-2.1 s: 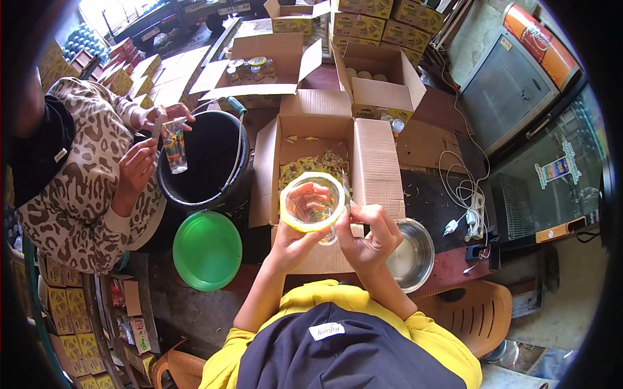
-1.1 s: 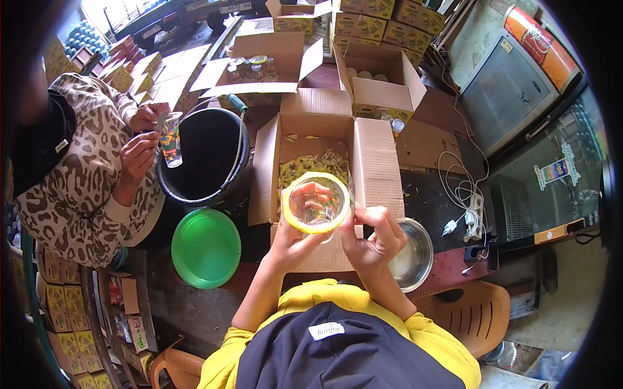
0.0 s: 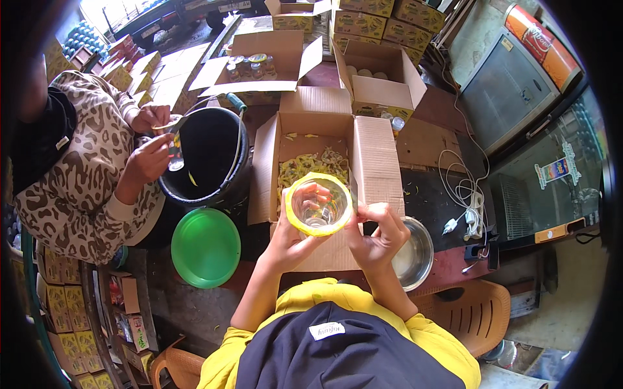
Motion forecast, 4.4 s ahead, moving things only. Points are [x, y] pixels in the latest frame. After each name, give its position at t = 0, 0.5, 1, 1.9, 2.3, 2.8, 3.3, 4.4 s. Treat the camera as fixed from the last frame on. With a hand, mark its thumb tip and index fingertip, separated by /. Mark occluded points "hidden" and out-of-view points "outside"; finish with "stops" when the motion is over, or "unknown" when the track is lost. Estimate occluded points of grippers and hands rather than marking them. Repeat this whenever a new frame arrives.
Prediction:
clear plastic cup with yellow rim: [318, 207] [319, 205] [318, 204] [313, 195] [316, 199] [313, 199] [318, 206] [314, 205]
small knife: [354, 198] [355, 195] [352, 189] [346, 182] [348, 182] [345, 183] [348, 183] [346, 189]
left hand: [333, 233]/[313, 186] [332, 232]/[317, 185] [330, 231]/[318, 186] [322, 217]/[313, 176] [325, 223]/[317, 181] [321, 224]/[316, 181] [323, 229]/[322, 188] [332, 229]/[321, 189]
right hand: [350, 212]/[357, 208] [351, 209]/[357, 205] [348, 200]/[354, 193] [345, 197]/[349, 193] [346, 198]/[352, 191] [345, 200]/[349, 195] [346, 200]/[351, 194] [346, 208]/[352, 202]

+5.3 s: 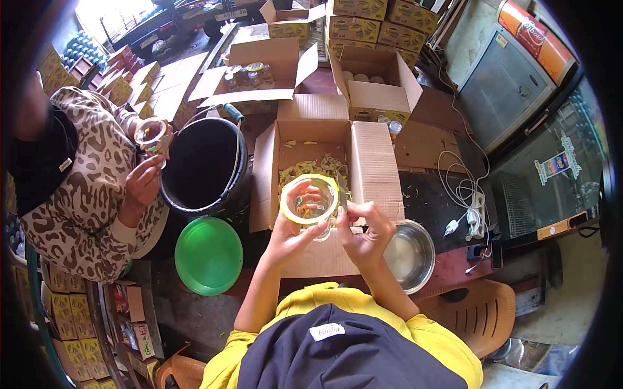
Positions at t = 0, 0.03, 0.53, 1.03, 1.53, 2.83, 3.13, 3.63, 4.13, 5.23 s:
clear plastic cup with yellow rim: [311, 203] [311, 203] [312, 204] [314, 206] [317, 207] [313, 210] [317, 214] [324, 218] [318, 202] [320, 208]
left hand: [325, 225]/[309, 184] [325, 225]/[309, 184] [328, 227]/[311, 184] [330, 230]/[313, 187] [331, 229]/[312, 189] [331, 234]/[315, 192] [332, 237]/[316, 198] [334, 243]/[323, 202] [319, 218]/[312, 182] [333, 226]/[314, 191]

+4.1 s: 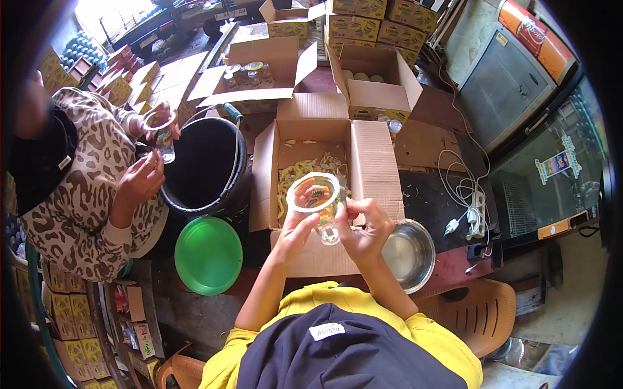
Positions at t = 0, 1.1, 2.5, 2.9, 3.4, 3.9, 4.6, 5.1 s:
small knife: [344, 195] [351, 197] [355, 204] [354, 206] [353, 201] [351, 202] [351, 200] [348, 207]
left hand: [318, 217]/[311, 180] [332, 226]/[313, 190] [333, 232]/[313, 192] [331, 233]/[313, 191] [329, 234]/[316, 192] stops

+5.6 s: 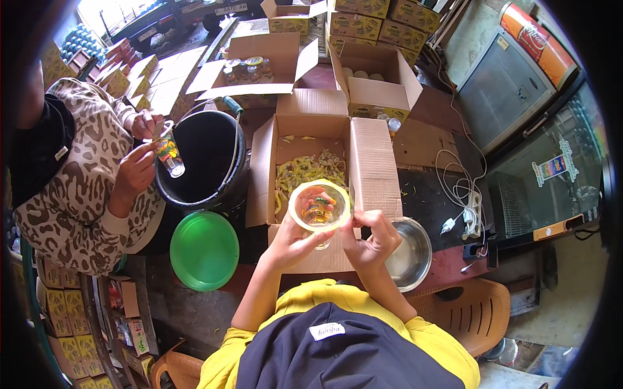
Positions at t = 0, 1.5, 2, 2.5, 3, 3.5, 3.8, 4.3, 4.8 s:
clear plastic cup with yellow rim: [319, 209] [315, 205] [320, 212] [333, 235] [343, 265] [343, 273] [347, 276] [346, 273] [344, 260]
small knife: [351, 206] [354, 202] [353, 205] [363, 222] [371, 245] [374, 274] [377, 272] [379, 275] [375, 256]
left hand: [332, 233]/[320, 189] [336, 228]/[318, 187] [338, 235]/[320, 193] [348, 258]/[337, 221] [355, 284]/[344, 247] [357, 291]/[343, 255] [358, 294]/[347, 262] [359, 291]/[344, 257] [354, 278]/[342, 245]
right hand: [348, 217]/[354, 215] [351, 214]/[357, 211] [350, 219]/[357, 216] [359, 235]/[366, 232] [367, 257]/[373, 256] [371, 281]/[377, 282] [373, 279]/[379, 281] [376, 283]/[382, 284] [371, 265]/[377, 265]

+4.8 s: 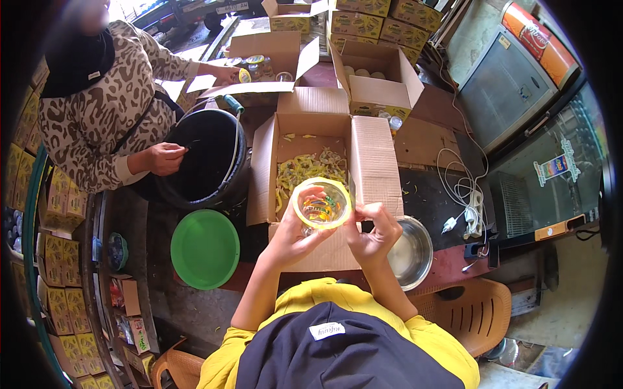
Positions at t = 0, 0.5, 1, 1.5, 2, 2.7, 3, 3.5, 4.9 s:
clear plastic cup with yellow rim: [320, 206] [321, 207] [326, 212] [320, 198] [316, 182] [317, 192] [317, 194] [317, 192] [311, 176]
small knife: [352, 199] [353, 197] [357, 199] [353, 197] [346, 176] [347, 178] [351, 185] [350, 182] [340, 169]
left hand: [332, 230]/[319, 189] [332, 232]/[321, 190] [331, 230]/[325, 192] [330, 220]/[317, 177] [325, 205]/[315, 166] [323, 215]/[317, 173] [323, 215]/[318, 175] [324, 214]/[319, 175] [326, 197]/[316, 161]
right hand: [349, 212]/[355, 209] [349, 211]/[355, 209] [352, 214]/[359, 210] [349, 209]/[355, 206] [344, 189]/[349, 184] [344, 192]/[349, 187] [347, 200]/[352, 196] [347, 198]/[352, 193] [337, 181]/[342, 177]

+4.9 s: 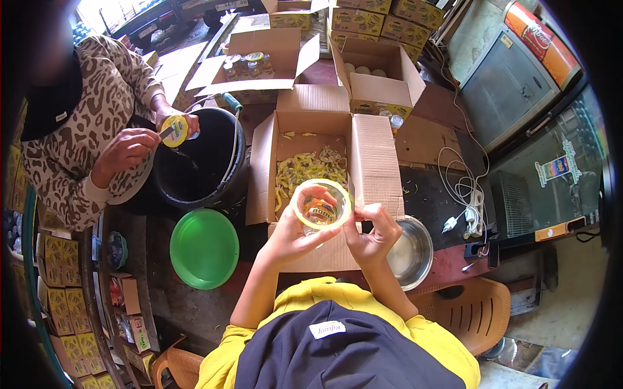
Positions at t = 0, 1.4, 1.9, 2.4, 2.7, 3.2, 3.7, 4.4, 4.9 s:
clear plastic cup with yellow rim: [320, 208] [326, 218] [317, 187] [314, 181] [316, 184] [315, 196] [317, 212] [326, 230] [317, 213]
small knife: [351, 199] [354, 195] [349, 182] [343, 181] [344, 179] [344, 179] [345, 193] [354, 216] [347, 197]
left hand: [338, 231]/[325, 191] [338, 246]/[334, 199] [333, 209]/[319, 174] [328, 201]/[316, 167] [328, 205]/[317, 170] [325, 220]/[323, 182] [322, 236]/[327, 200] [341, 250]/[330, 212] [332, 234]/[323, 194]
right hand: [349, 212]/[355, 210] [350, 212]/[356, 206] [346, 195]/[352, 193] [342, 192]/[347, 190] [341, 190]/[346, 187] [341, 193]/[346, 189] [342, 208]/[348, 203] [353, 230]/[359, 229] [345, 214]/[351, 210]

